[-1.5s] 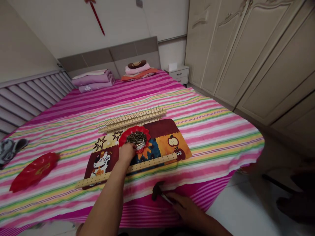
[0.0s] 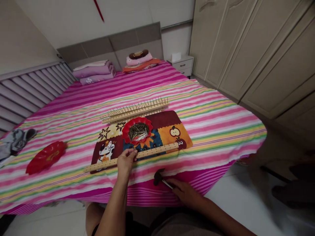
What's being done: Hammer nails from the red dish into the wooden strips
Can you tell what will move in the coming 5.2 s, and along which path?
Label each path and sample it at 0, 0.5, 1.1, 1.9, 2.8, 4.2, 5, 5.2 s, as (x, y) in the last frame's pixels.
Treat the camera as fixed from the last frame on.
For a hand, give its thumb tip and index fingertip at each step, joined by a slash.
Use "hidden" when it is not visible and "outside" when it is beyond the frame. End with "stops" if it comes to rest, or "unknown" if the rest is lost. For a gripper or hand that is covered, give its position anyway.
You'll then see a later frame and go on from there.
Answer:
claw hammer: (164, 182) (164, 182) (156, 165) (156, 185) (162, 182) (160, 184) (139, 150) (136, 155)
left hand: (138, 150)/(135, 150) (139, 150)/(137, 151) (138, 153)/(139, 154) (133, 153)/(135, 150) (136, 137)/(137, 139) (134, 152)/(133, 152) (135, 153)/(136, 155) (135, 154)/(135, 157)
right hand: (174, 190)/(163, 181) (174, 190)/(163, 182) (165, 175)/(154, 164) (166, 192)/(153, 186) (171, 188)/(161, 182) (169, 191)/(159, 184) (146, 158)/(138, 149) (145, 163)/(135, 154)

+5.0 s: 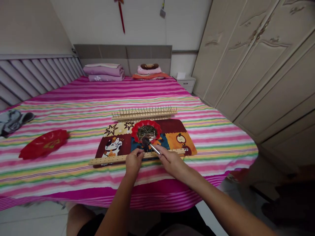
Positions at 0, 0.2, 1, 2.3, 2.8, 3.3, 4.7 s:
claw hammer: (153, 147) (150, 152) (165, 180) (163, 182) (163, 182) (164, 182) (163, 179)
left hand: (143, 152)/(144, 154) (143, 153)/(143, 156) (144, 140)/(146, 140) (136, 150)/(133, 147) (140, 150)/(136, 149) (140, 150)/(137, 151) (138, 149)/(135, 147)
right hand: (159, 156)/(151, 147) (158, 160)/(149, 151) (172, 186)/(163, 180) (172, 189)/(161, 181) (171, 189)/(161, 181) (171, 190)/(161, 182) (172, 187)/(162, 178)

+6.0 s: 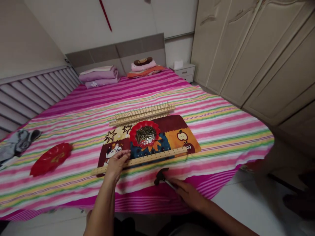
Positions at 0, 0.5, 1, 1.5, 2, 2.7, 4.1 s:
claw hammer: (167, 182) (166, 182) (161, 181) (139, 159) (165, 183) (167, 181) (164, 184)
metal nail: (129, 152) (134, 158) (135, 159) (135, 160) hidden hidden hidden
left hand: (131, 153)/(129, 151) (136, 157)/(134, 158) (134, 159)/(136, 160) (134, 160)/(136, 162) (132, 160)/(133, 157) (146, 141)/(148, 142) (126, 160)/(124, 158)
right hand: (175, 188)/(165, 179) (173, 188)/(164, 180) (170, 190)/(160, 179) (146, 165)/(136, 156) (174, 190)/(161, 183) (176, 188)/(165, 179) (172, 191)/(161, 183)

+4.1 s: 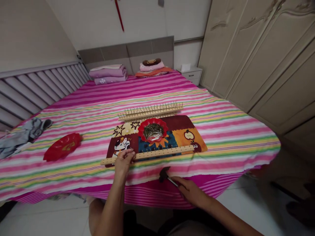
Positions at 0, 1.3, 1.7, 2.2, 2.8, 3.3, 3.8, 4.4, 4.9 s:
claw hammer: (170, 178) (145, 147) (156, 167) (172, 177) (172, 177) (170, 178) (170, 179) (149, 157) (145, 157)
metal nail: hidden hidden hidden hidden (149, 132) (131, 151) (133, 153) (135, 154) (134, 154)
left hand: (135, 152)/(133, 151) (139, 153)/(140, 154) (139, 154)/(139, 154) (144, 137)/(146, 137) (148, 134)/(149, 135) (131, 151)/(130, 151) (133, 152)/(133, 152) (134, 154)/(136, 154) (134, 154)/(136, 155)
right hand: (178, 186)/(167, 178) (152, 155)/(144, 147) (167, 173)/(154, 164) (182, 184)/(170, 175) (183, 185)/(170, 175) (180, 185)/(169, 177) (179, 186)/(168, 178) (158, 165)/(148, 157) (154, 164)/(144, 157)

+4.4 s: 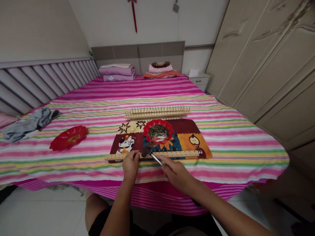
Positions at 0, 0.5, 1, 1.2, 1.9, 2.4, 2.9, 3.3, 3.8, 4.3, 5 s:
claw hammer: (154, 157) (150, 157) (172, 179) (172, 179) (173, 178) (170, 180) (170, 181) (167, 181) (140, 147) (159, 180) (170, 190)
long wooden strip with holes: (153, 155) (153, 155) (153, 155) (153, 155) (153, 155) (153, 155) (153, 155) (153, 155) (153, 155) (150, 155) (160, 151)
metal nail: hidden hidden hidden hidden (152, 131) (130, 150) (132, 151) (134, 152) (134, 153) hidden hidden
left hand: (138, 152)/(140, 153) (138, 153)/(139, 154) (140, 146)/(139, 145) (153, 138)/(153, 139) (151, 133)/(151, 134) (132, 149)/(130, 150) (133, 151)/(133, 151) (134, 152)/(134, 153) (134, 153)/(135, 154) (132, 154)/(132, 150) (140, 154)/(140, 151)
right hand: (164, 166)/(154, 157) (159, 164)/(149, 156) (181, 187)/(169, 178) (183, 188)/(170, 175) (182, 185)/(171, 176) (179, 187)/(169, 180) (179, 188)/(169, 181) (176, 189)/(166, 181) (147, 154)/(140, 146) (170, 187)/(158, 177) (180, 200)/(168, 192)

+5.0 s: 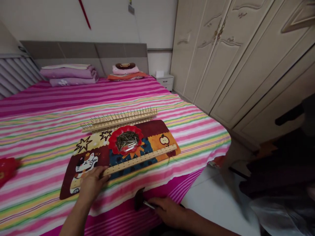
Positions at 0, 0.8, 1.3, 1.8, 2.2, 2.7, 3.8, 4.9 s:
claw hammer: (146, 203) (146, 197) (146, 197) (146, 198) (146, 198) (145, 200) (132, 177) (118, 166)
metal nail: hidden hidden hidden (133, 137) (104, 157) (108, 165) (113, 166) (113, 167)
left hand: (107, 173)/(108, 169) (110, 159)/(110, 157) (134, 138)/(133, 141) (134, 136)/(133, 138) (105, 160)/(103, 156) (109, 165)/(106, 164) (112, 166)/(114, 167) (112, 167)/(113, 170)
right hand: (157, 210)/(144, 207) (158, 201)/(143, 198) unknown

